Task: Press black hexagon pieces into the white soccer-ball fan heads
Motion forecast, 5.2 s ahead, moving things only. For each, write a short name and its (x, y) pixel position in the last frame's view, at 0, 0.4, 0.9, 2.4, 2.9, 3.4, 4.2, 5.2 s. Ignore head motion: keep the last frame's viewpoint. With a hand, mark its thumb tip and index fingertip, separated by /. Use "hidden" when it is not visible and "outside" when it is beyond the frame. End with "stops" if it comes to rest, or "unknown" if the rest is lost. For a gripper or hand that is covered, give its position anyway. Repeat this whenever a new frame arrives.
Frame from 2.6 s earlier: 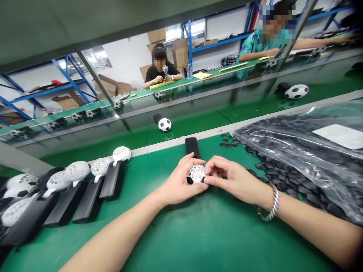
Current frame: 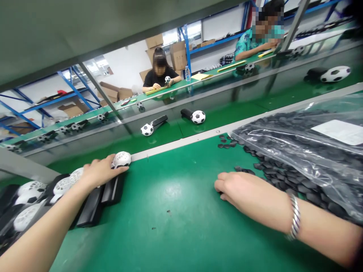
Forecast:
soccer-ball fan with black handle: (117, 172) (164, 174) (188, 176) (191, 177) (188, 177) (187, 175) (188, 176) (190, 172)
black hexagon piece: hidden hidden (204, 174) (202, 179) (191, 182) (187, 182) hidden hidden
black hexagon piece: hidden hidden hidden hidden (215, 165) (201, 182) (200, 187) hidden
left hand: (127, 165)/(117, 154) (168, 185)/(166, 158) (193, 189)/(191, 153) (204, 189)/(199, 161) (180, 181)/(203, 163) (196, 193)/(197, 161) (204, 201)/(200, 166) (196, 195)/(198, 165)
right hand: (228, 192)/(225, 200) (226, 181)/(216, 186) (207, 174)/(201, 174) (216, 146)/(214, 143) (216, 165)/(215, 168) (205, 181)/(205, 185) (221, 174)/(225, 165) (214, 173)/(211, 177)

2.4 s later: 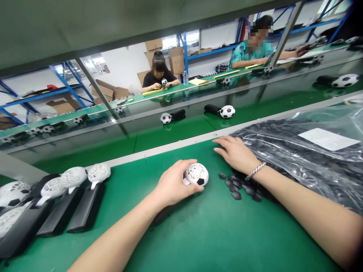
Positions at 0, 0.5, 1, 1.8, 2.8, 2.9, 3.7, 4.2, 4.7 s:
black hexagon piece: (201, 181) (190, 184) (186, 184) hidden hidden hidden hidden hidden hidden
black hexagon piece: hidden (213, 167) (201, 184) (199, 188) hidden hidden hidden hidden hidden
black hexagon piece: hidden hidden hidden hidden (209, 177) (205, 178) (197, 185) (197, 185) (188, 185)
left hand: (202, 190)/(198, 163) (179, 183)/(202, 166) (195, 195)/(196, 164) (203, 203)/(200, 168) (195, 197)/(197, 167) (194, 195)/(196, 166) (202, 193)/(197, 166) (200, 193)/(200, 168) (192, 196)/(197, 168)
right hand: (214, 149)/(211, 146) (214, 168)/(213, 171) (204, 183)/(204, 187) (218, 176)/(222, 168) (213, 175)/(209, 179) (209, 177)/(208, 180) (200, 183)/(201, 186) (198, 176)/(205, 177) (219, 159)/(221, 162)

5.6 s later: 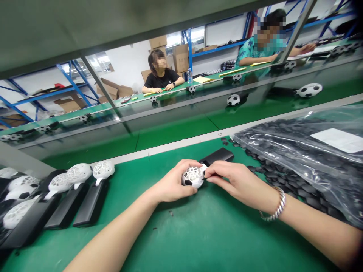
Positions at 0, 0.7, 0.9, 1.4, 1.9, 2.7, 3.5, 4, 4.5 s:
soccer-ball fan with black handle: (198, 173) (196, 173) (198, 166) (248, 115) stops
soccer-ball fan with black handle: (96, 190) (96, 190) (96, 190) (96, 190) (136, 181) (196, 177) (194, 177) (198, 174) (191, 173)
black hexagon piece: hidden hidden hidden hidden hidden (211, 174) (205, 180) (204, 180) (192, 179)
left hand: (197, 193)/(203, 167) (202, 186)/(202, 170) (200, 174)/(199, 160) (126, 164)/(116, 148) (143, 181)/(144, 160) (199, 186)/(201, 158) (209, 188)/(201, 159) (208, 186)/(202, 161) (183, 178)/(199, 159)
right hand: (211, 177)/(207, 181) (202, 177)/(205, 174) (205, 166)/(209, 160) (239, 179)/(236, 173) (241, 178)/(236, 180) (214, 174)/(209, 175) (210, 181)/(208, 187) (206, 178)/(203, 167) (228, 151)/(227, 154)

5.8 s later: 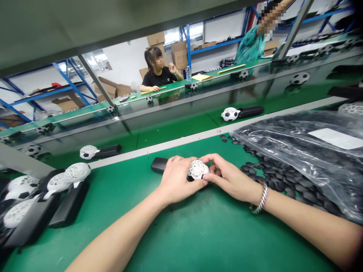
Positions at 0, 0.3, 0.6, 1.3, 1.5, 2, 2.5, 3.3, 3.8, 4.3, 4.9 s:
soccer-ball fan with black handle: (191, 170) (193, 175) (185, 164) (194, 170) (194, 170) (194, 170) (194, 170) (195, 168) stops
black hexagon piece: (203, 176) (204, 185) (188, 175) hidden hidden hidden hidden hidden hidden hidden hidden
black hexagon piece: hidden hidden hidden (216, 174) (214, 176) (213, 178) (203, 183) (200, 178) (194, 179) hidden hidden
left hand: (207, 181)/(202, 164) (207, 196)/(202, 164) (193, 182)/(193, 155) (195, 189)/(205, 165) (196, 189)/(206, 166) (195, 189)/(205, 166) (201, 193)/(205, 167) (203, 185)/(206, 166) (200, 188)/(204, 164) (200, 189)/(201, 165) (201, 186)/(198, 162)
right hand: (203, 175)/(201, 165) (215, 168)/(215, 165) (233, 170)/(233, 174) (218, 168)/(212, 173) (220, 171)/(215, 174) (212, 178)/(213, 179) (206, 179)/(202, 184) (203, 173)/(204, 168) (237, 185)/(235, 185) (218, 171)/(214, 173) (206, 177)/(204, 181)

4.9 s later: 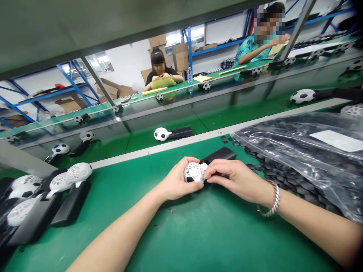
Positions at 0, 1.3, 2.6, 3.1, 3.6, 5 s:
soccer-ball fan with black handle: (199, 169) (205, 175) (156, 133) stops
soccer-ball fan with black handle: (58, 152) (58, 152) (58, 152) (84, 142) (131, 145) (191, 176)
black hexagon piece: hidden hidden hidden hidden (205, 173) (199, 182)
left hand: (202, 187)/(199, 163) (209, 192)/(203, 169) (87, 158)/(76, 154) (97, 148)/(94, 150) (136, 160)/(141, 147) (205, 189)/(200, 164)
right hand: (208, 178)/(205, 182) (206, 181)/(215, 183) unknown

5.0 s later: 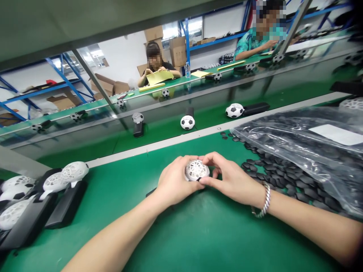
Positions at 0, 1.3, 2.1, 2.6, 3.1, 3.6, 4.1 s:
black hexagon piece: (199, 179) (188, 178) hidden hidden hidden hidden hidden
left hand: (205, 186)/(200, 161) (193, 187)/(201, 159) (206, 184)/(203, 162) (204, 184)/(201, 162) (198, 188)/(197, 163) (205, 194)/(203, 167) (207, 201)/(205, 172)
right hand: (202, 178)/(201, 165) (211, 179)/(202, 184) (203, 176)/(197, 164) (276, 138)/(272, 137) (231, 158)/(227, 162) (211, 175)/(210, 177) (201, 184)/(205, 185)

